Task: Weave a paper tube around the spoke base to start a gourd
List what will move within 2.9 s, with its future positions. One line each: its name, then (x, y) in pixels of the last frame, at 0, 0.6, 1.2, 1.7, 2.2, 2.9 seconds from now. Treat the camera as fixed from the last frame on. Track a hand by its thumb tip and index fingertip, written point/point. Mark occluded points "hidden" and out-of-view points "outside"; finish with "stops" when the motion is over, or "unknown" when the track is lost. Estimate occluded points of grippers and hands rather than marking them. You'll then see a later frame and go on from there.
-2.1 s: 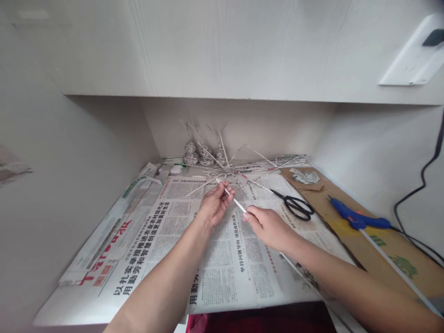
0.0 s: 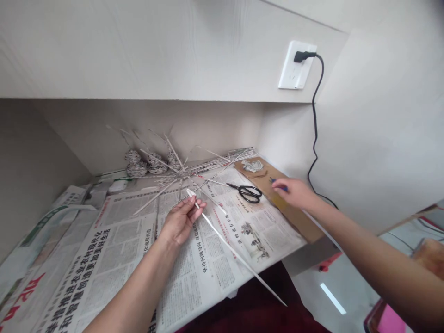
long rolled paper tube: (236, 253) (245, 258) (240, 258) (234, 251) (235, 250) (238, 249)
blue hot glue gun: (282, 187) (296, 180) (253, 199) (237, 207) (234, 209) (231, 212)
left hand: (195, 200)/(196, 198) (197, 203)/(196, 200) (207, 206)/(205, 201) stops
right hand: (277, 190)/(271, 188) (298, 188)/(290, 178) (254, 215)/(247, 212) (239, 222)/(239, 226) unknown

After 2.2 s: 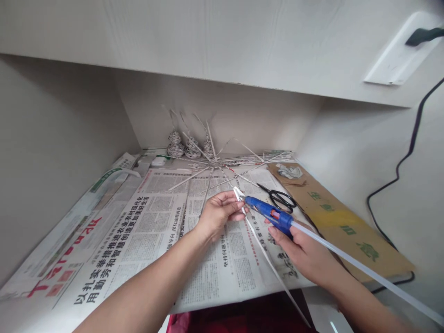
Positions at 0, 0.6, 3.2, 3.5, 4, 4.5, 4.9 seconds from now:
long rolled paper tube: (268, 259) (270, 259) (274, 260) (274, 262) (276, 264) (274, 263) (272, 259)
blue hot glue gun: (274, 215) (273, 217) (266, 216) (266, 216) (286, 209) (274, 218) (269, 216)

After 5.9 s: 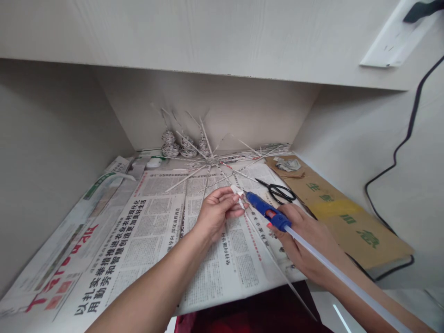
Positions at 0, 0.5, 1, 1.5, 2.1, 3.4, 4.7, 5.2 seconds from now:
blue hot glue gun: (269, 213) (276, 211) (283, 202) (280, 201) (278, 201) (280, 197) (272, 209) (293, 204)
right hand: (277, 225)/(279, 221) (279, 224)/(272, 215) (283, 214)/(272, 216) (281, 214)/(278, 226) (279, 213)/(276, 224) (280, 211)/(272, 216) (273, 225)/(276, 230) (292, 213)/(288, 202)

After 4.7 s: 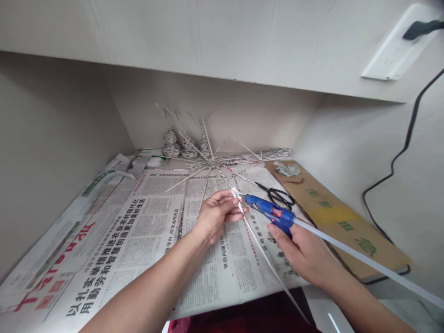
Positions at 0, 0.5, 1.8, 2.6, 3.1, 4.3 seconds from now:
long rolled paper tube: (267, 258) (270, 261) (271, 264) (271, 262) (278, 265) (270, 262)
blue hot glue gun: (273, 213) (293, 208) (339, 213) stops
left hand: (240, 200)/(237, 194) (239, 199)/(236, 195) (236, 198)/(233, 195) (233, 196)/(233, 193) (234, 195)/(235, 195) (221, 185)/(225, 186)
right hand: (273, 229)/(276, 235) (291, 218)/(287, 207) (357, 218)/(337, 203) (241, 218)/(242, 229) (243, 218)/(245, 230) (234, 205)/(234, 217)

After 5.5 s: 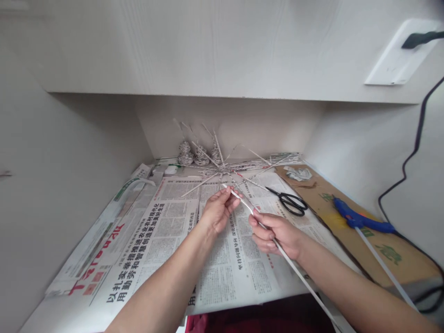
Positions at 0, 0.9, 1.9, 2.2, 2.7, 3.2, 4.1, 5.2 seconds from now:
long rolled paper tube: (286, 256) (280, 257) (283, 259) (283, 259) (280, 258) (279, 256) (274, 250) (270, 252)
crumpled grey-white cloth: (298, 173) (298, 173) (298, 173) (298, 173) (298, 173) (298, 173) (293, 176) (253, 200)
left hand: (232, 189)/(233, 189) (236, 193)/(237, 192) (241, 197)/(240, 194) (241, 197)/(240, 195) (242, 198)/(241, 195) (246, 202)/(245, 198) stops
right hand: (255, 211)/(253, 227) (248, 210)/(248, 222) (250, 206)/(248, 219) (250, 206)/(249, 219) (250, 206)/(248, 215) (240, 195)/(245, 196) (290, 176)/(289, 175) (243, 196)/(247, 196)

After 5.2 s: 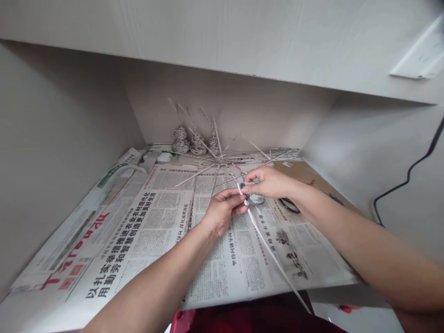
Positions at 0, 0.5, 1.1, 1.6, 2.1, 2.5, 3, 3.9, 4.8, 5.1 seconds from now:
long rolled paper tube: (268, 250) (269, 248) (268, 248) (269, 246) (270, 246) (291, 255) (273, 247) (278, 248) (292, 256) (284, 254)
crumpled grey-white cloth: (255, 195) (261, 189) (259, 198) (295, 160) (299, 171) stops
left hand: (246, 197)/(245, 192) (246, 196)/(246, 190) (248, 198)/(248, 193) (244, 194)/(245, 190) (240, 190)/(240, 188) (242, 191)/(243, 190) (242, 190)/(241, 190) (236, 185)/(236, 186) (235, 183)/(241, 182) (235, 184)/(236, 182)
right hand: (243, 190)/(246, 190) (250, 184)/(257, 189) (245, 191)/(244, 193) (289, 170)/(284, 169) (248, 216)/(255, 220) (258, 211)/(256, 225) (256, 217)/(254, 232) (259, 215)/(253, 230) (264, 215)/(259, 232) (263, 218)/(256, 230)

